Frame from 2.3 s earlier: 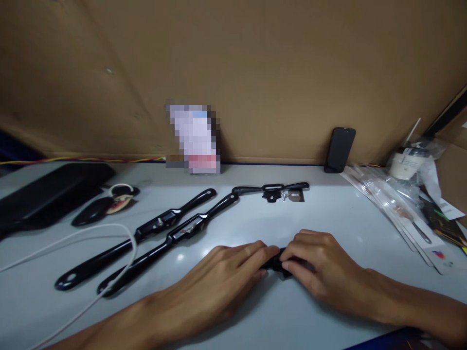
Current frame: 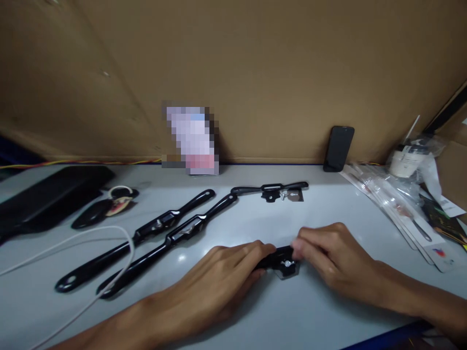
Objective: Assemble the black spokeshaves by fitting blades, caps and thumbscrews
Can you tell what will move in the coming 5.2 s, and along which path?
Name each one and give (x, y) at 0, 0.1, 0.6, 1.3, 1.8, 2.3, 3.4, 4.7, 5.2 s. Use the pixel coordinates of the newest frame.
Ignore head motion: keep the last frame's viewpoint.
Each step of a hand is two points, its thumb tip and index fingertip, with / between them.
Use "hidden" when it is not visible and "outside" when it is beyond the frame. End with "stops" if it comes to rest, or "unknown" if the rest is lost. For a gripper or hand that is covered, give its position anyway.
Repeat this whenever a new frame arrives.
right hand: (286, 239)/(302, 272) (288, 228)/(300, 264) (294, 230)/(303, 258) (286, 277)/(289, 255) (286, 277)/(289, 254) (285, 278)/(291, 255) (285, 277)/(290, 255) (297, 259)/(291, 257) (291, 276)/(290, 257)

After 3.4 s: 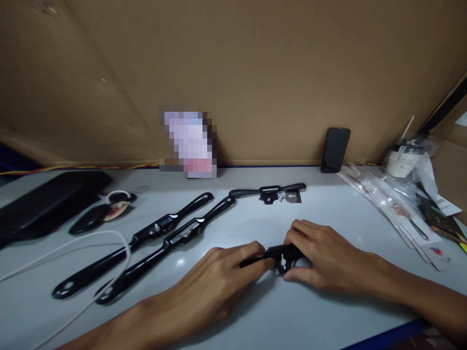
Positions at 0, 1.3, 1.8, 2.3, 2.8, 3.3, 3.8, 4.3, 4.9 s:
right hand: (283, 279)/(289, 256) (295, 260)/(289, 259) (290, 278)/(288, 259) (298, 266)/(280, 256) (278, 268)/(284, 266) (294, 260)/(283, 249) (293, 263)/(290, 257) (293, 258)/(291, 262) (285, 269)/(273, 266)

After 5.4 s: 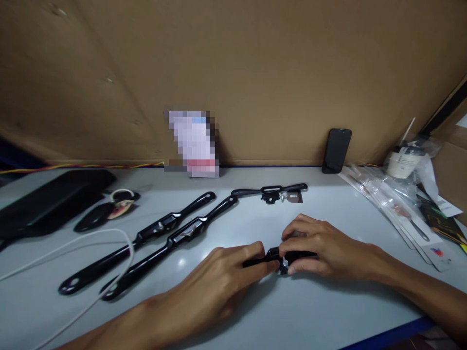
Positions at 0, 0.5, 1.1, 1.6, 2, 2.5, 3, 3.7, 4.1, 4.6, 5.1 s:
black spokeshave with fitted blade: (282, 258) (285, 256) (285, 256) (246, 248) (215, 225) (216, 223) (212, 221) stops
black spokeshave body: (271, 190) (271, 190) (271, 190) (272, 189) (294, 189) (292, 190) (285, 228) (284, 221) (271, 214) (274, 218) (281, 236)
slotted steel blade: (295, 197) (295, 197) (295, 197) (295, 197) (295, 197) (295, 197) (295, 197) (295, 197) (303, 210) (316, 231) hidden
small black blade cap: (271, 197) (271, 197) (271, 197) (271, 197) (271, 197) (275, 199) (274, 243) (273, 239) (301, 213) (320, 191) (319, 190)
left hand: (249, 267)/(282, 270) (253, 268)/(279, 266) (257, 269)/(287, 246) (261, 262)/(272, 260) (244, 219)/(241, 225) (245, 219)/(245, 225) (242, 219)/(253, 215) (249, 233)/(266, 221) (255, 235)/(258, 227) (244, 236)/(268, 221) (246, 245)/(279, 241)
right hand: (283, 274)/(279, 263) (289, 234)/(285, 220) (298, 199)/(294, 185) (293, 212)/(286, 199) (302, 199)/(300, 190) (279, 219)/(274, 200) (279, 284)/(270, 241) (277, 319)/(260, 260) (297, 235)/(297, 237) (324, 240)/(315, 244) (336, 206)/(315, 203)

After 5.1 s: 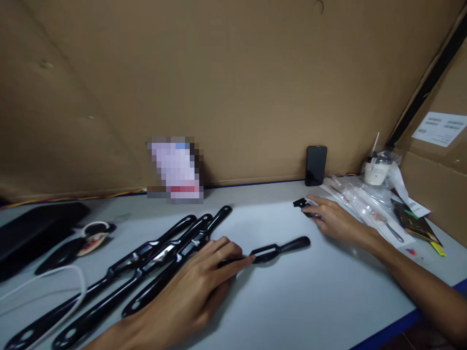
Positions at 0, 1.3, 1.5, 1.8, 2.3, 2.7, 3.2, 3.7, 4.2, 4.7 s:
black spokeshave body: (264, 254) (275, 278) (275, 278) (275, 279) (276, 279) (276, 279) (275, 277) stops
slotted steel blade: hidden (298, 229) (294, 225) (278, 257) (276, 265) (275, 273) (276, 284) stops
small black blade cap: (300, 203) (272, 223) stops
left hand: (228, 268)/(262, 259) (237, 282)/(264, 274) (236, 285)/(264, 277) (229, 289)/(266, 281) (222, 296)/(261, 290) (222, 295)/(263, 290) (221, 297)/(267, 283) (228, 289)/(266, 275) (239, 282)/(262, 274) (239, 282)/(263, 274)
right hand: (319, 217)/(300, 216) (297, 235)/(299, 224) (295, 228)/(291, 223) (275, 247)/(272, 245) (277, 253)/(269, 251) (277, 257)/(269, 266) (283, 295)/(268, 283) (281, 299)/(266, 281) (280, 302)/(266, 280) (276, 297)/(266, 271)

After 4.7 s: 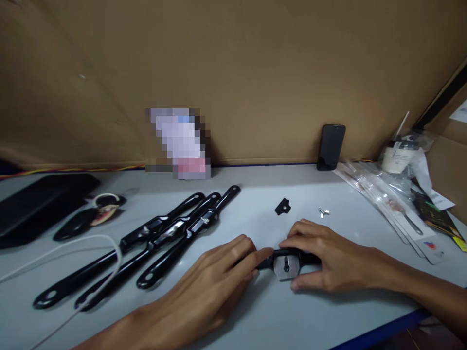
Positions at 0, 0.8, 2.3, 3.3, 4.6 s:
small black blade cap: (283, 206) (298, 220) (287, 267) (286, 272) (283, 272)
right hand: (287, 279)/(277, 254) (303, 225)/(295, 217) (325, 211)/(316, 217) (301, 263)/(282, 274) (296, 263)/(276, 272)

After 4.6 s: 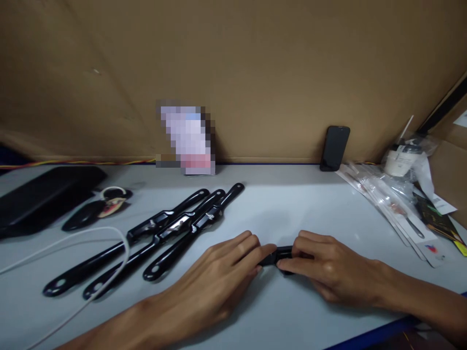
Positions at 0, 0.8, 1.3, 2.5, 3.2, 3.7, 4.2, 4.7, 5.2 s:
small black blade cap: (287, 269) (281, 261) (291, 266) stops
right hand: (299, 261)/(279, 270) (282, 269)/(287, 272) (300, 249)/(280, 260) (307, 252)/(295, 265) (304, 260)/(288, 268) (305, 258)/(294, 267) (303, 263)/(289, 274) (305, 252)/(297, 253) (302, 265)/(302, 257)

